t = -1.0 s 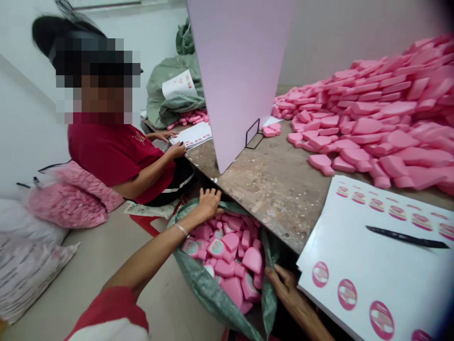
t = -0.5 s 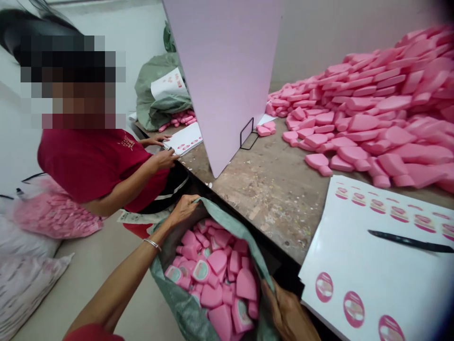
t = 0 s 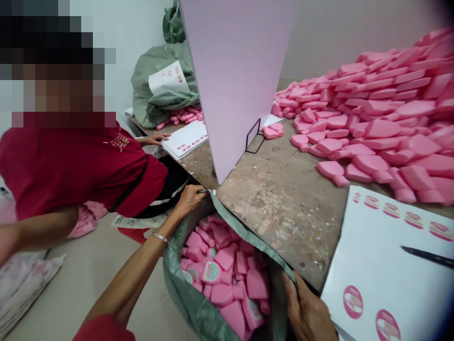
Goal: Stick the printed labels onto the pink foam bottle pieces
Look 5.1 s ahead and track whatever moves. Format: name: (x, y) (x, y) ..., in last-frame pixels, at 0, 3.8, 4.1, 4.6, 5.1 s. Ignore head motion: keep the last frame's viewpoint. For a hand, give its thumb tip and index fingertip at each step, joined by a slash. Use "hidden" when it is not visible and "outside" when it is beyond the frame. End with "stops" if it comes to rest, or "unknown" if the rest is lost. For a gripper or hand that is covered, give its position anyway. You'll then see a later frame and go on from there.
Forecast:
green woven sack of pink bottles: (223, 273) (228, 233) stops
black tweezers: (430, 257) (430, 257) (426, 262) (431, 262) outside
pink foam bottle: hidden (338, 170) (337, 173) (323, 167) (356, 248)
left hand: (206, 193)/(208, 196) (329, 176)/(347, 171) (336, 176)/(344, 174) (329, 172)/(325, 168) (383, 256)/(363, 257)

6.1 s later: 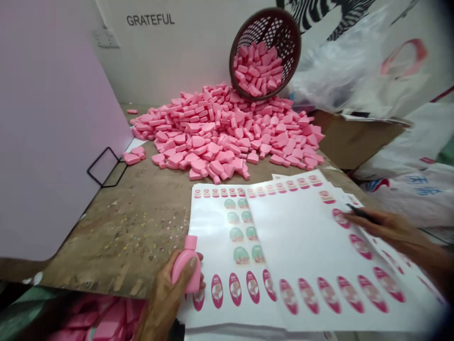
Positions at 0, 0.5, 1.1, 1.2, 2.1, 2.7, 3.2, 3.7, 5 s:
black tweezers: hidden hidden (258, 248) (258, 249) (260, 252) (257, 259) (256, 260) (255, 259) (262, 228)
pink foam bottle: (186, 267) (198, 270) (230, 268) (231, 268) (231, 266) (229, 266) (228, 265) (228, 264) hidden
round green label: (241, 255) (241, 255) (241, 255) (241, 255) (242, 255) (231, 269) (229, 270) (228, 268) hidden
left hand: (198, 257)/(199, 257) (207, 262)/(208, 266) (236, 258)/(236, 259) (237, 259)/(236, 259) (237, 256)/(236, 255) (210, 249)/(233, 249) (211, 248)/(234, 249) (215, 250)/(231, 249) (229, 239)/(224, 231)

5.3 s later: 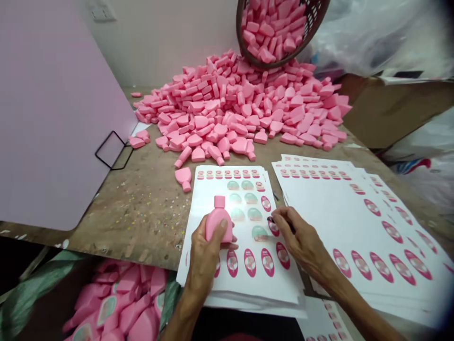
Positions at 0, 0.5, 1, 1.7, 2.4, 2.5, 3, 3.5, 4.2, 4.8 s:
black tweezers: (278, 221) (277, 228) (284, 230) (293, 224) (274, 239) (273, 237) (239, 217) (188, 183) (254, 206) (253, 214)
pink foam bottle: (219, 223) (248, 241) (249, 241) (246, 239) (243, 242) (243, 240) (215, 256) hidden hidden hidden
pink foam bottle: (183, 177) (183, 177) (183, 177) (183, 177) (183, 177) (183, 177) (183, 177) (169, 183) (214, 227) (221, 221)
round green label: (260, 233) (260, 233) (263, 233) (269, 228) (245, 244) (245, 243) (217, 262) hidden hidden hidden
left hand: (227, 218)/(229, 220) (259, 234)/(254, 234) (258, 235)/(253, 230) (239, 225)/(249, 227) (225, 223)/(250, 225) (230, 225)/(249, 226) (234, 270)/(230, 250) (108, 314)/(106, 297) (226, 219)/(226, 223) (231, 214)/(232, 215)
right hand: (271, 219)/(269, 219) (272, 227)/(274, 228) (272, 227)/(274, 227) (278, 221)/(278, 221) (254, 235)/(251, 230) (253, 234)/(250, 230) (222, 233)/(228, 205) (185, 186)/(192, 185) (249, 205)/(250, 207) (242, 212)/(248, 214)

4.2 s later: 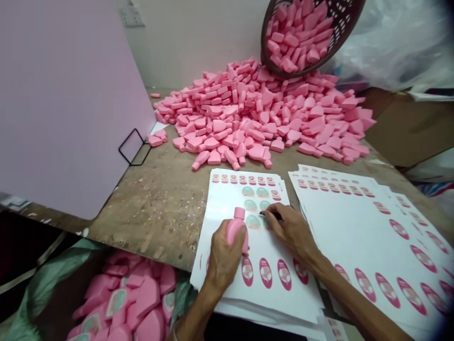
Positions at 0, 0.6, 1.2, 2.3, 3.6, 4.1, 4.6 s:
black tweezers: (272, 214) (270, 222) (270, 218) (275, 219) (260, 209) (229, 179) (200, 167)
round green label: (253, 222) (253, 222) (255, 221) (249, 226) (228, 234) hidden hidden
right hand: (266, 213)/(267, 215) (259, 219)/(265, 223) (262, 216)/(264, 218) (260, 216)/(257, 213) (251, 214)/(250, 204) (218, 182)/(221, 177) (196, 168)/(198, 164)

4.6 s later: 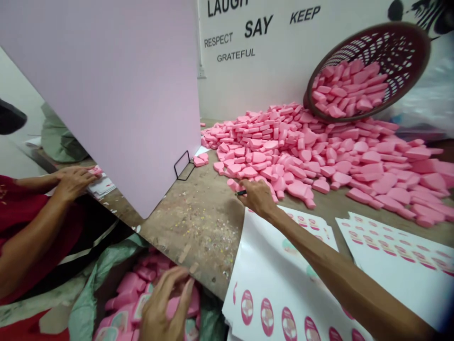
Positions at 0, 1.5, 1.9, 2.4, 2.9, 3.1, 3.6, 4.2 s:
black tweezers: (242, 193) (345, 276) (349, 281) (352, 285) (351, 284) (345, 288) (343, 288) (343, 271)
pink foam bottle: (236, 186) (303, 274) (302, 272) (302, 272) (298, 271) stops
round green label: hidden (326, 274) (326, 274) (324, 273) (318, 278) (308, 279) (308, 277) (307, 275)
left hand: (200, 271)/(197, 261) (322, 267)/(313, 268) (322, 268)/(313, 268) (320, 268)/(312, 267) (285, 247)/(310, 264) (282, 247)/(310, 261) (283, 248)/(308, 258) (322, 282)/(314, 269)
right hand: (239, 194)/(239, 190) (337, 273)/(335, 272) (338, 277)/(338, 278) (335, 278)/(345, 282) (331, 275)/(320, 264) (320, 274)/(310, 266) (319, 275)/(310, 266) (322, 270)/(321, 252)

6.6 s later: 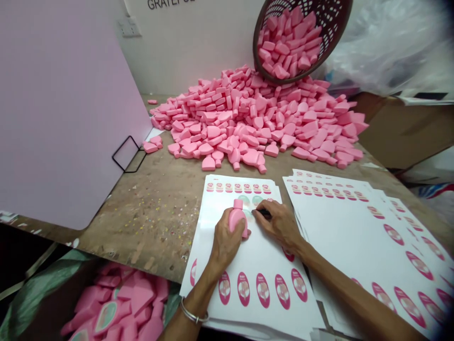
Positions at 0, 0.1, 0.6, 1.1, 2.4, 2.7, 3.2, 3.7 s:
black tweezers: (264, 212) (263, 213) (264, 210) (263, 210) (259, 213) (276, 205) (256, 223) (253, 225)
round green label: (248, 215) (248, 215) (248, 215) (248, 215) (244, 214) (254, 205) (234, 225) (230, 225)
left hand: (245, 217)/(241, 213) (244, 217)/(240, 212) (242, 217)/(239, 212) (243, 217)/(240, 212) (242, 216)/(239, 211) (238, 214)/(237, 210) (216, 208)/(237, 210) (214, 209)/(238, 210)
right hand: (255, 211)/(257, 214) (255, 210)/(257, 214) (256, 210)/(257, 212) (256, 209)/(256, 210) (252, 214)/(256, 213) (259, 205)/(264, 209) (242, 222)/(239, 218) (239, 223)/(237, 218)

